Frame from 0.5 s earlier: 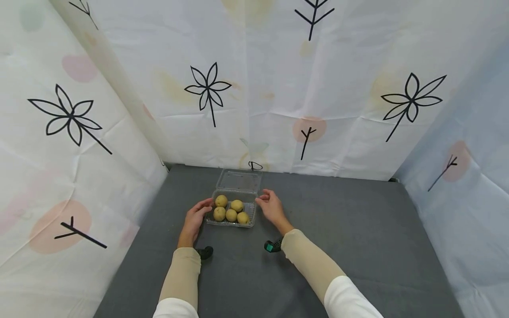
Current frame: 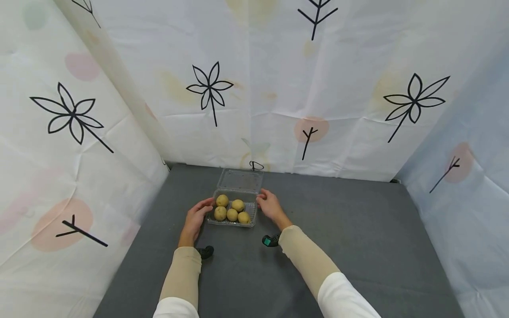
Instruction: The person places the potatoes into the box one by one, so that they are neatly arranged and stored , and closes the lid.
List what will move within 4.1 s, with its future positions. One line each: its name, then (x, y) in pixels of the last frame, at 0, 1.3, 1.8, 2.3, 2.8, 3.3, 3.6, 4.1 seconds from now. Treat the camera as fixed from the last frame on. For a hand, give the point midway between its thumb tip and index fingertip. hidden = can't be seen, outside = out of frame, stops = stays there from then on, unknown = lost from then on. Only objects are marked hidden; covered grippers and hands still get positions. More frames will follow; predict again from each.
right hand: (258, 194) (258, 193) (257, 193) (256, 192) (258, 193) (254, 196) (254, 200) (255, 204)

